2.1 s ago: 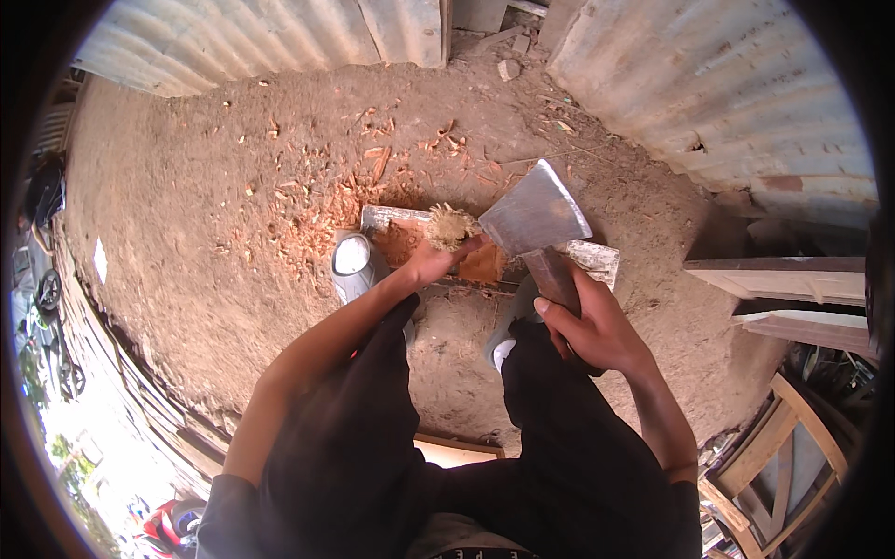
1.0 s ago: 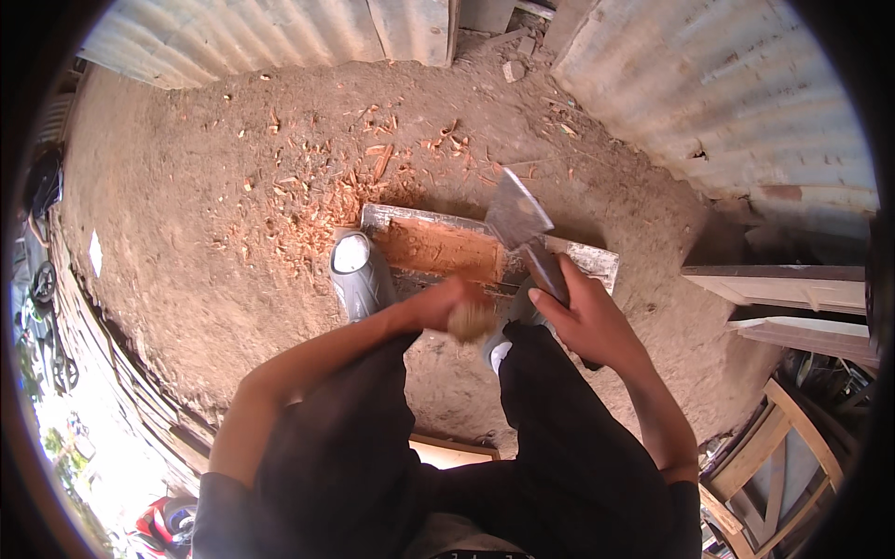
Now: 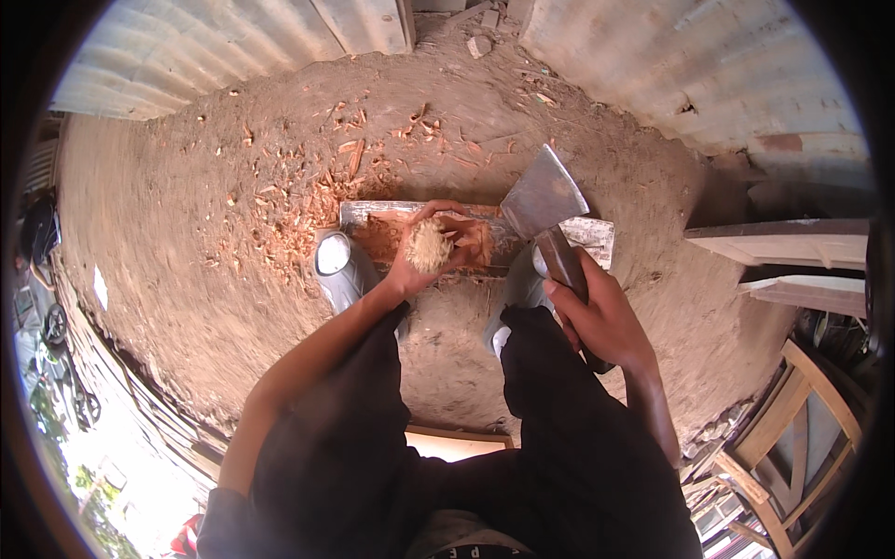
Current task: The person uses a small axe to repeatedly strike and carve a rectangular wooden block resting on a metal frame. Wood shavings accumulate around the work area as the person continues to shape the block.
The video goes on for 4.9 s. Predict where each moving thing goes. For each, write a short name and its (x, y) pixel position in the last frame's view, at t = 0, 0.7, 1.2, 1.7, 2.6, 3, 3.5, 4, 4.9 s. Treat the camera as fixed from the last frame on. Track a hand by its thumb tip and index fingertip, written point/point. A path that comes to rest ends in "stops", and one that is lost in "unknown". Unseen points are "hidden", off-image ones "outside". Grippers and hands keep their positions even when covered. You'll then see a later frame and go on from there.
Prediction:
small axe with dark wooden handle: (548, 224) (589, 259) (579, 248) (571, 253) (614, 261) (600, 266) (576, 271) (568, 274) (519, 278)
chisel with frayed wooden handle: (434, 246) (424, 217) (425, 234) (435, 252) (538, 274) (421, 264) (425, 274) (427, 268) (506, 280)
left hand: (472, 237)/(470, 230) (444, 181)/(436, 204) (440, 208)/(435, 231) (449, 225)/(445, 245) (555, 258)/(547, 262) (432, 238)/(428, 254) (437, 246)/(431, 262) (447, 241)/(443, 258) (537, 274)/(526, 259)
right hand: (551, 285)/(555, 270) (575, 310)/(575, 282) (567, 301)/(568, 285) (561, 309)/(566, 283) (596, 313)/(600, 296) (586, 318)/(586, 301) (569, 325)/(577, 301) (564, 327)/(571, 306) (535, 330)/(548, 289)

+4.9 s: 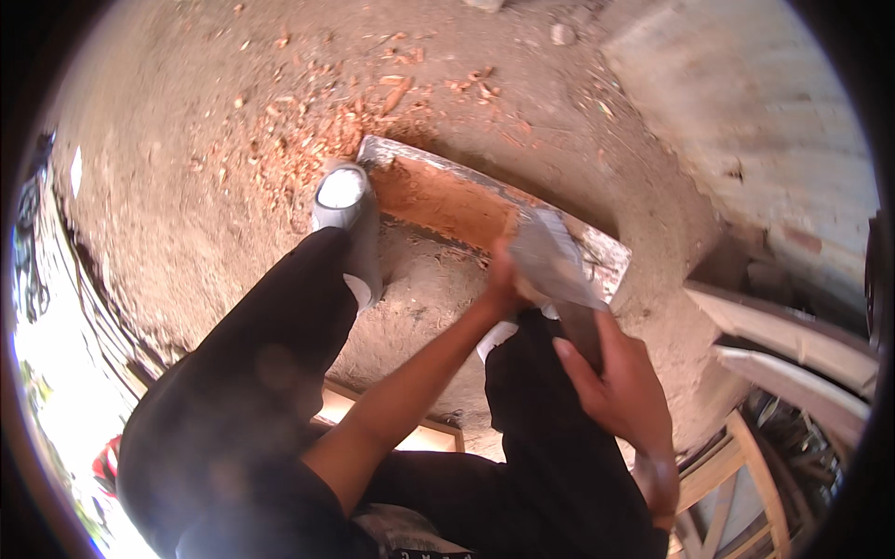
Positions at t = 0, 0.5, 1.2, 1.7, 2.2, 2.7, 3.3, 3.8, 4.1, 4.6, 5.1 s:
small axe with dark wooden handle: (564, 284) (666, 300) (562, 268) (652, 295) (637, 288) (614, 284) (580, 293) (665, 303) (635, 303) (622, 298) (667, 304)
chisel with frayed wooden handle: (523, 277) (453, 225) (503, 245) (541, 253) (458, 224) (464, 230) (535, 256) (480, 226) (455, 222) (449, 225) (487, 230)
left hand: (556, 280)/(551, 262) (474, 205)/(478, 214) (522, 240)/(520, 219) (543, 235)/(538, 235) (479, 204)/(479, 203) (495, 220)/(487, 209) (571, 262)/(560, 260) (511, 221)/(499, 217) (473, 197)/(470, 204) (470, 203)/(472, 212) (521, 233)/(511, 210)
right hand: (566, 344)/(587, 305) (637, 356)/(636, 332) (565, 325)/(582, 306) (622, 352)/(623, 328) (612, 348)/(614, 334) (595, 350)/(607, 321) (586, 342)/(606, 316) (638, 357)/(637, 337) (613, 357)/(611, 346) (604, 352)/(603, 349) (599, 355)/(616, 320)

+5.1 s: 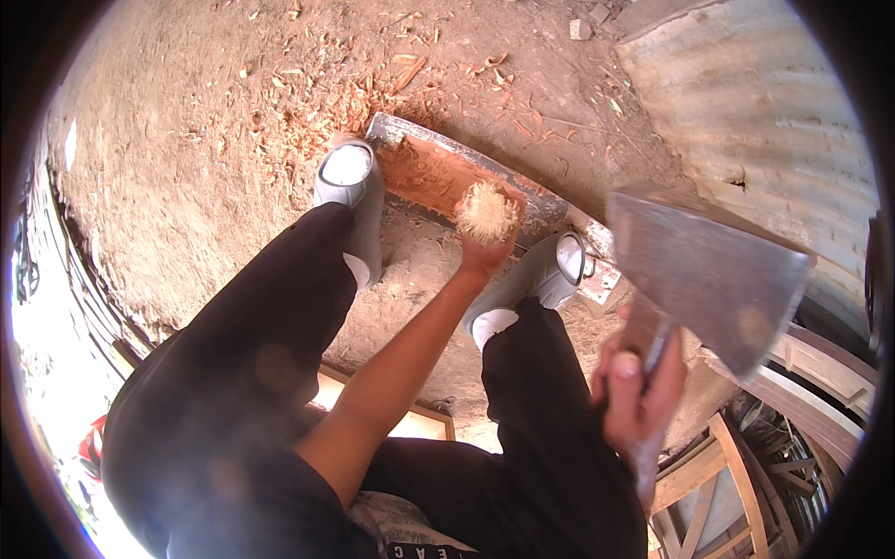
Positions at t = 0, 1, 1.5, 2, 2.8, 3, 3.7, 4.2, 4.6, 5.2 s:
small axe with dark wooden handle: (674, 296) (621, 283) (691, 300) (614, 288) (694, 320) (685, 317) (737, 353) (679, 305) (652, 307) (656, 291)
chisel with frayed wooden handle: (487, 215) (460, 209) (503, 223) (547, 245) (466, 198) (465, 195) (546, 243) (564, 268) (520, 250) (454, 207)
left hand: (521, 220)/(512, 196) (488, 191)/(487, 196) (528, 219)/(525, 202) (574, 251)/(568, 243) (489, 194)/(486, 173) (482, 188)/(481, 170) (570, 247)/(562, 232) (576, 271)/(570, 259) (562, 278)/(565, 268) (485, 195)/(472, 184)
right hand: (608, 345)/(622, 310) (607, 337)/(606, 331) (625, 334)/(629, 307) (605, 321)/(618, 298) (671, 359)/(656, 335) (668, 352)/(648, 334) (695, 400)/(692, 352) (649, 341)/(643, 326) (639, 345)/(625, 330) (641, 337)/(622, 323)

